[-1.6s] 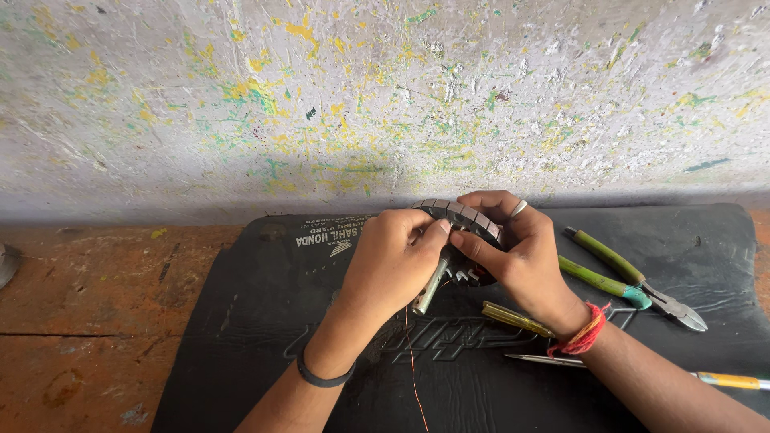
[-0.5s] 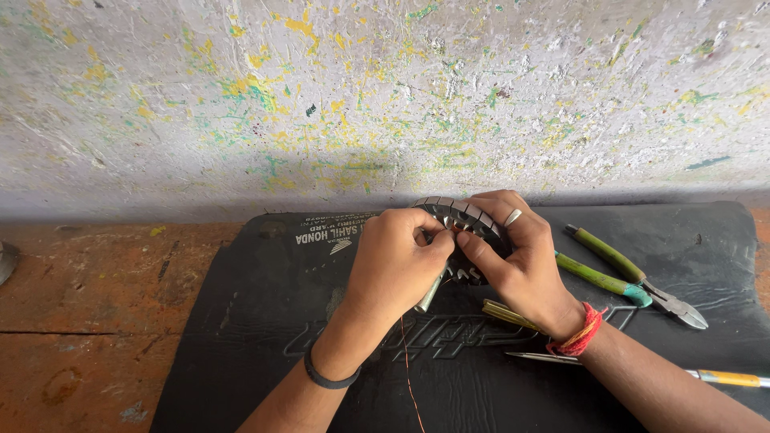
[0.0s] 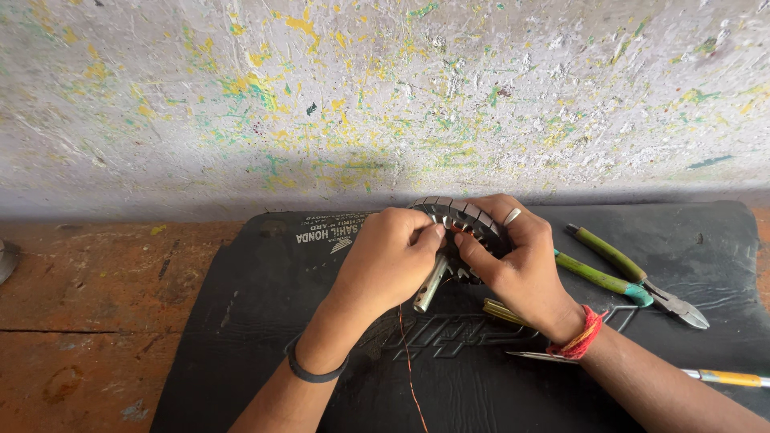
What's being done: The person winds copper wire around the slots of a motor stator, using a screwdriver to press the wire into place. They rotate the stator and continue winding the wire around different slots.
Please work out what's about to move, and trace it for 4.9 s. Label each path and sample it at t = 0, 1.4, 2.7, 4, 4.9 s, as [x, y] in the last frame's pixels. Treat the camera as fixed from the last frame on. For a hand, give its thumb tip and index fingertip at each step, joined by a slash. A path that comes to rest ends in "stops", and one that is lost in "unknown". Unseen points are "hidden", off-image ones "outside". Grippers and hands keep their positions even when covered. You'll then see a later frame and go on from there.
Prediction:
thin copper wire: [405, 344] [413, 347] [452, 331] stops
left hand: [440, 226]/[434, 242] [460, 276]/[478, 307] [454, 195]/[437, 234] [448, 226]/[443, 243] [448, 240]/[431, 258]
right hand: [463, 239]/[461, 214] [481, 224]/[479, 197] [467, 252]/[458, 218] [471, 239]/[467, 205] [461, 249]/[468, 222]

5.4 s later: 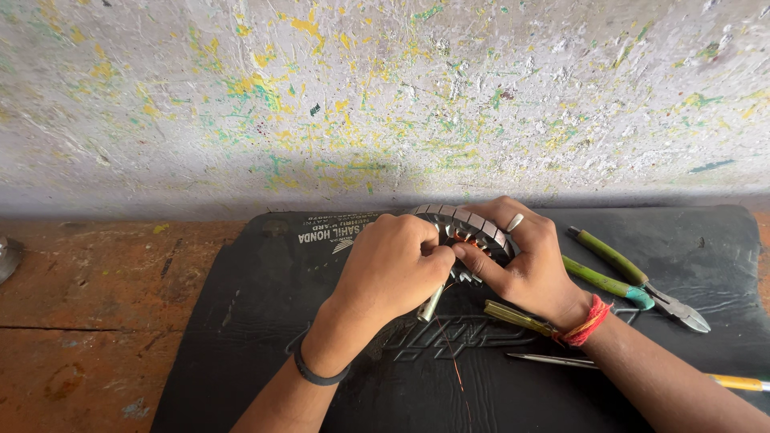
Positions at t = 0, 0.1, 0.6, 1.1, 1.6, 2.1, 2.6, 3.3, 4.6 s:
thin copper wire: [450, 343] [448, 344] [420, 350] [470, 332] [468, 356] [451, 368] [421, 362] [453, 329] [461, 331]
left hand: [443, 250]/[425, 266] [441, 252]/[421, 269] [440, 282]/[415, 294] [461, 317]/[426, 332] [440, 244]/[448, 248] [427, 249]/[439, 254] [451, 273]/[453, 278] [438, 234]/[447, 253] [460, 216]/[455, 213]
right hand: [459, 251]/[465, 214] [456, 252]/[464, 214] [471, 232]/[473, 211] [471, 234]/[470, 213] [464, 238]/[466, 218] [461, 241]/[461, 224] [465, 238]/[465, 216] [457, 256]/[457, 239] [460, 241]/[482, 214]

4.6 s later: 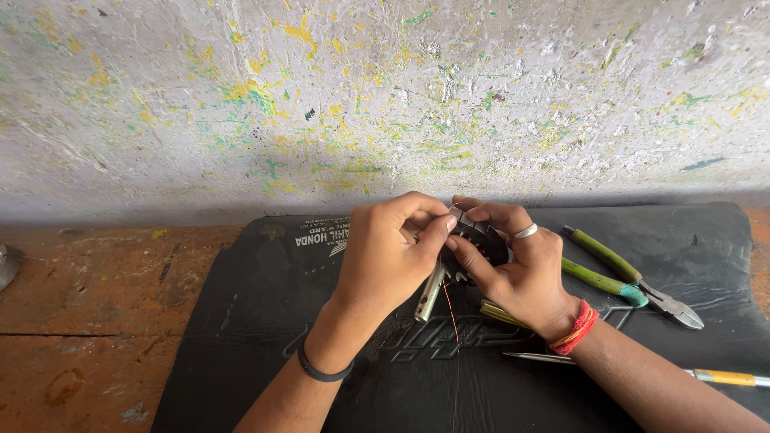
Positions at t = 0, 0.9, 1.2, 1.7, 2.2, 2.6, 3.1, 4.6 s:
left hand: [453, 217]/[448, 214] [455, 220]/[450, 216] [451, 221]/[445, 218] [443, 225]/[440, 219] [448, 215]/[435, 220] [442, 220]/[438, 221] [428, 237]/[432, 234] [450, 221]/[444, 198]
right hand: [454, 242]/[475, 214] [472, 214]/[482, 203] [461, 233]/[471, 209] [475, 229]/[462, 214] [465, 228]/[462, 215] [452, 242]/[457, 215] [458, 236]/[460, 214] [511, 320]/[531, 309]

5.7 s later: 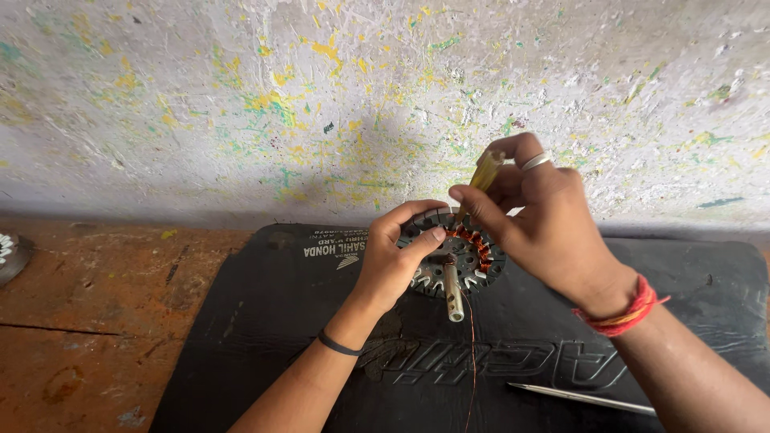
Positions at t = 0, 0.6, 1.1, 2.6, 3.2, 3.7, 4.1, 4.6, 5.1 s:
round motor stator with shaft: [452, 255] [445, 256] [439, 253] [426, 291] [439, 287] [443, 275] [439, 265] [441, 266] [434, 247]
thin copper wire: [473, 343] [473, 343] [473, 343] [473, 343] [473, 343] [473, 343] [473, 343] [479, 362] [491, 357]
yellow-handled screwdriver: [478, 185] [499, 238] [509, 195] [487, 222] [482, 224] [532, 181] [535, 285] [516, 334] [516, 334]
left hand: [441, 231]/[447, 210] [449, 237]/[445, 213] [427, 230]/[428, 211] [400, 273]/[422, 247] [425, 266]/[440, 240] [435, 253]/[435, 229] [425, 228]/[417, 233] [421, 219]/[425, 227] [410, 209]/[410, 214]
right hand: [463, 194]/[489, 159] [474, 231]/[496, 222] [489, 189]/[496, 217] [467, 223]/[473, 215] [460, 238]/[463, 232] [508, 182]/[511, 176] [547, 298]/[553, 287] [452, 261]/[470, 269] [466, 256]/[466, 260]

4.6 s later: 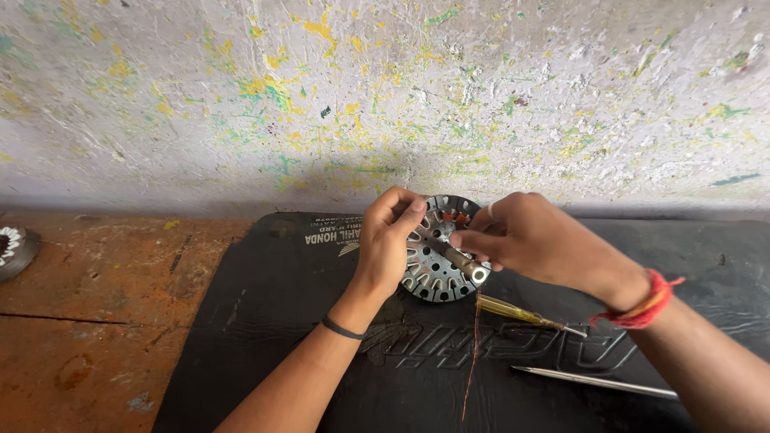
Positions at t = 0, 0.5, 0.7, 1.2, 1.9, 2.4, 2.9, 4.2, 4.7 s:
round motor stator with shaft: [442, 248] [434, 228] [433, 227] [440, 233] [454, 236] [460, 247] [451, 241] stops
thin copper wire: [476, 337] [488, 331] [490, 335] [495, 311] [510, 308] [492, 312] [461, 319] [495, 327] [491, 350]
left hand: [421, 201]/[425, 209] [409, 190]/[410, 195] [432, 208]/[407, 201] [443, 221]/[415, 208] [465, 239]/[443, 207] [472, 253]/[478, 219] [464, 245]/[455, 220] [460, 246]/[459, 211] [447, 239]/[444, 220]
right hand: [453, 242]/[471, 250] [466, 236]/[467, 240] [475, 254]/[469, 254] [490, 200]/[480, 208] [492, 190]/[493, 191] [474, 191]/[471, 192] [466, 230]/[465, 215] [466, 252]/[487, 245] [465, 281]/[483, 286]

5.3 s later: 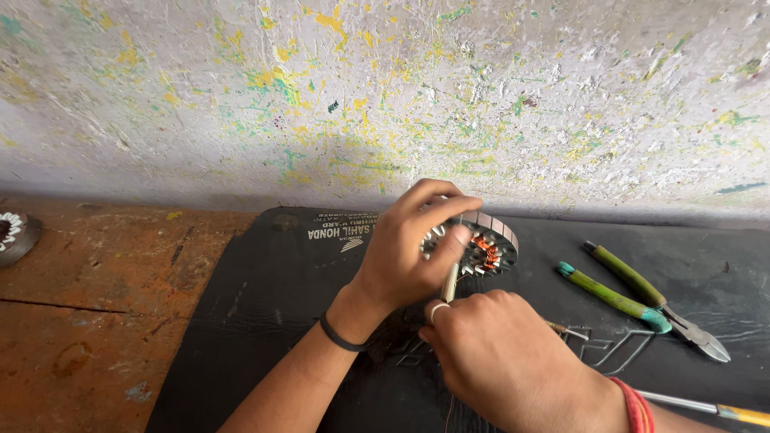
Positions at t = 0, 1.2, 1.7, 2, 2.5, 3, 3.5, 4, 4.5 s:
round motor stator with shaft: [468, 243] [449, 229] [448, 231] [452, 231] [453, 233] [446, 229] [442, 230] [453, 235] [459, 244]
thin copper wire: [452, 403] [423, 306] [418, 332] [404, 334] [428, 308] [398, 345] [423, 332] [504, 299] [507, 299]
left hand: [462, 236]/[473, 204] [451, 212]/[452, 186] [441, 212]/[456, 190] [447, 207]/[457, 188] [447, 209]/[457, 190] [426, 202]/[445, 186] [443, 222]/[449, 192] [457, 231]/[459, 198] [468, 244]/[475, 213]
right hand: [425, 337]/[444, 339] [495, 423]/[532, 424] [475, 263]/[440, 238] [453, 304]/[450, 297] [426, 432]/[446, 409] [448, 343]/[443, 336] [460, 264]/[451, 250] [485, 196]/[486, 185] [490, 188]/[495, 180]

